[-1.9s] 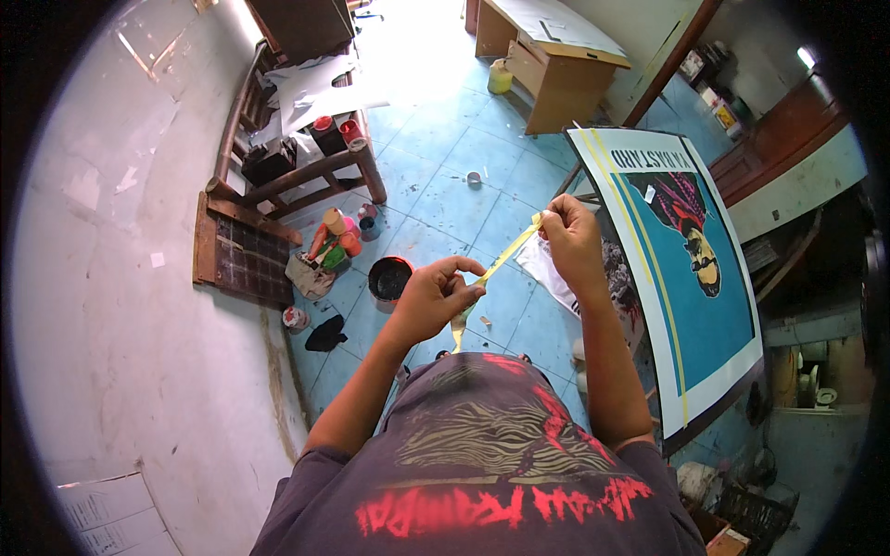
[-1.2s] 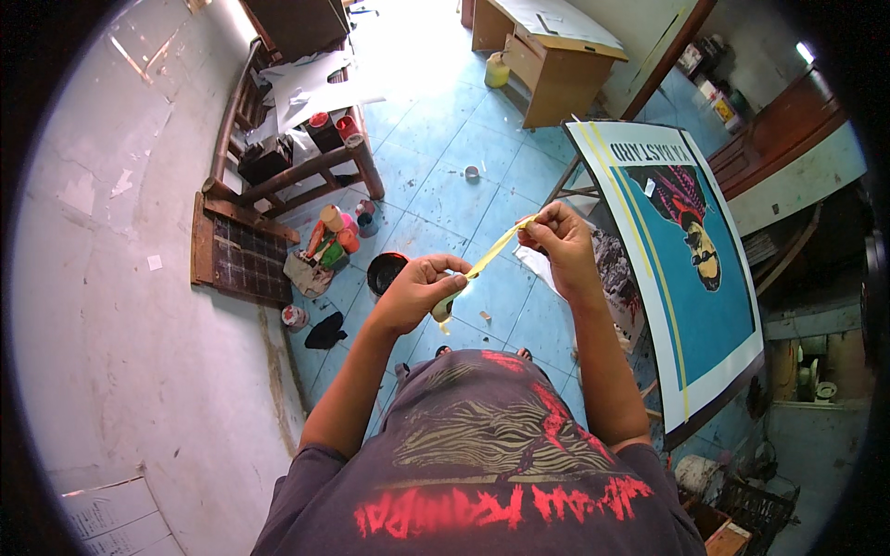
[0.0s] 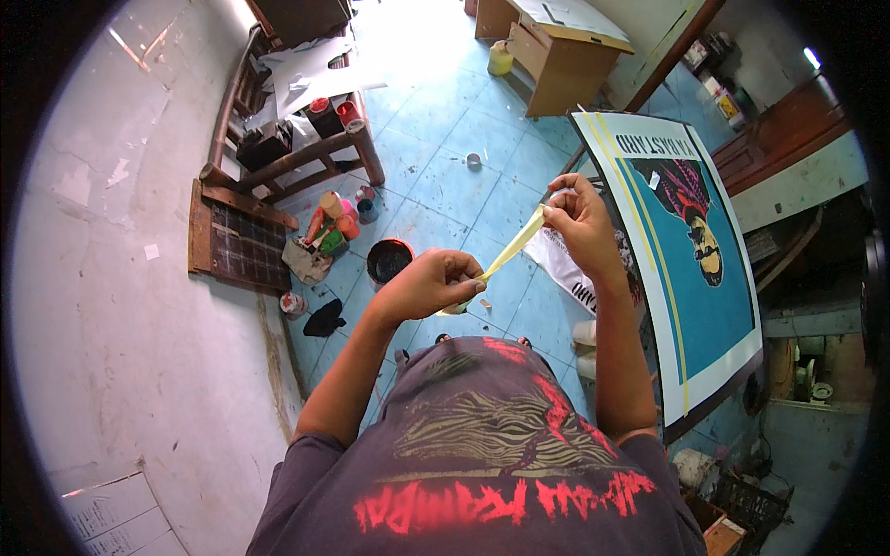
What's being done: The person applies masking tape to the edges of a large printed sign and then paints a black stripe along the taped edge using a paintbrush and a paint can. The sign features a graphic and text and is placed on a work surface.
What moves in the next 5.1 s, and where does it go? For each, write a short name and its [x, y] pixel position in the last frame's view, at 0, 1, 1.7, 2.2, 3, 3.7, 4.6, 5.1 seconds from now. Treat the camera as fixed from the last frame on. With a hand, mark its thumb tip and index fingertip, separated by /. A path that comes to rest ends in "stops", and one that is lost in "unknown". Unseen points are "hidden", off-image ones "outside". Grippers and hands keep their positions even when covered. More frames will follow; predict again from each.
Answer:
crumpled yellow masking tape strip: [489, 271] [458, 295] [485, 264] [483, 277] [502, 281] [602, 298] [624, 245] [574, 182]
left hand: [482, 289]/[479, 289] [483, 275]/[484, 268] [492, 276]/[478, 280] [488, 291]/[467, 294] [479, 292]/[466, 290] [534, 276]/[534, 236] [600, 237]/[598, 233] [555, 145]/[555, 154]
right hand: [547, 210]/[549, 192] [500, 269]/[500, 264] [520, 262]/[527, 260] [523, 275]/[525, 273] [571, 286]/[563, 281] [616, 301]/[609, 289] [646, 246]/[647, 235] [642, 281]/[648, 284]

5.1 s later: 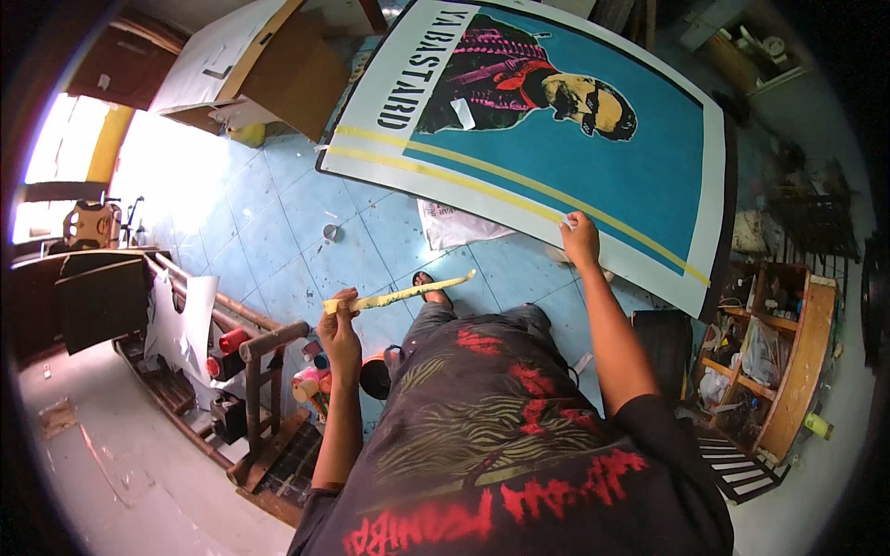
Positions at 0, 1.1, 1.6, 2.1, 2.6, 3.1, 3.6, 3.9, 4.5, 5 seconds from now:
crumpled yellow masking tape strip: [396, 295] [363, 177] [364, 154] [385, 149] [389, 161] [391, 169] [391, 169] [390, 156] [325, 119] [300, 161]
long flat yellow masking tape strip: [448, 175] [445, 177] [441, 180] [440, 182] [440, 179] [441, 180] [433, 154] [440, 151] [431, 150] [430, 159]
left hand: [340, 299]/[352, 295] [346, 201]/[349, 202] [366, 198]/[369, 195] [386, 195]/[394, 186] [391, 199]/[402, 192] [394, 202]/[405, 195] [395, 202]/[404, 194] [393, 193]/[403, 184] [341, 159]/[337, 149] [317, 170]/[321, 184]
right hand: [559, 223]/[568, 216] [565, 232]/[571, 226] [566, 232]/[570, 234] [572, 233]/[580, 237] [570, 234]/[577, 234] [571, 229]/[572, 236] [583, 217]/[580, 225] [581, 216]/[579, 225] [582, 220]/[581, 228] [581, 227]/[581, 235]

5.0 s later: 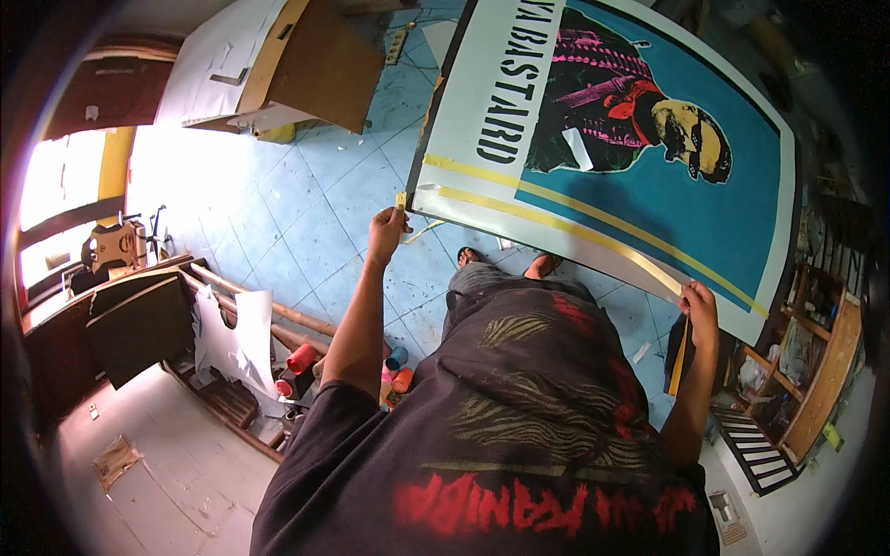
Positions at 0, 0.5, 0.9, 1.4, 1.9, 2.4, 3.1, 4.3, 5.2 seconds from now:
crumpled yellow masking tape strip: [413, 234] [428, 232] [407, 202] stops
long flat yellow masking tape strip: [563, 225] [569, 226] [567, 225] [573, 229] [575, 233] [568, 243] [537, 226] stops
left hand: [400, 204]/[407, 220] [412, 199]/[412, 218] [413, 191]/[403, 180] [449, 191]/[450, 187] [434, 204]/[432, 202] [421, 200]/[425, 199] [403, 183]/[404, 181] stops
right hand: [684, 286]/[683, 293] [688, 292]/[687, 302] [686, 291]/[684, 300] [690, 296]/[687, 305] [690, 300]/[689, 307] [698, 286]/[691, 286] [662, 280]/[661, 283] [660, 272]/[658, 278] [658, 276]/[656, 277]

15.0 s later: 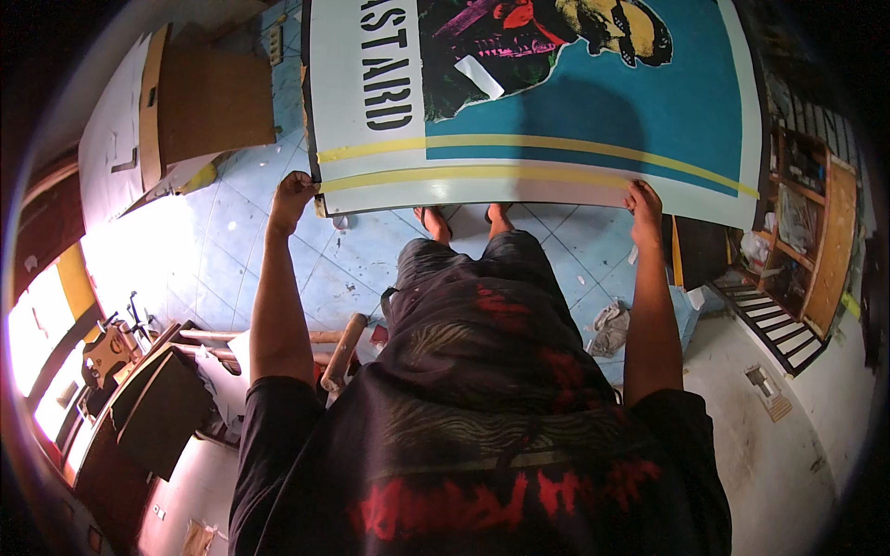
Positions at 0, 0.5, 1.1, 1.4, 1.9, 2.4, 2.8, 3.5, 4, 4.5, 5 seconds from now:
left hand: [318, 185]/[311, 183] [321, 185]/[314, 182] [321, 184]/[315, 183] [321, 184]/[314, 183] [322, 183]/[315, 182] [320, 182]/[311, 173] [373, 199]/[364, 177] [380, 204]/[339, 183] [322, 191]/[315, 184] [316, 183]/[315, 184] [294, 188]/[293, 186]

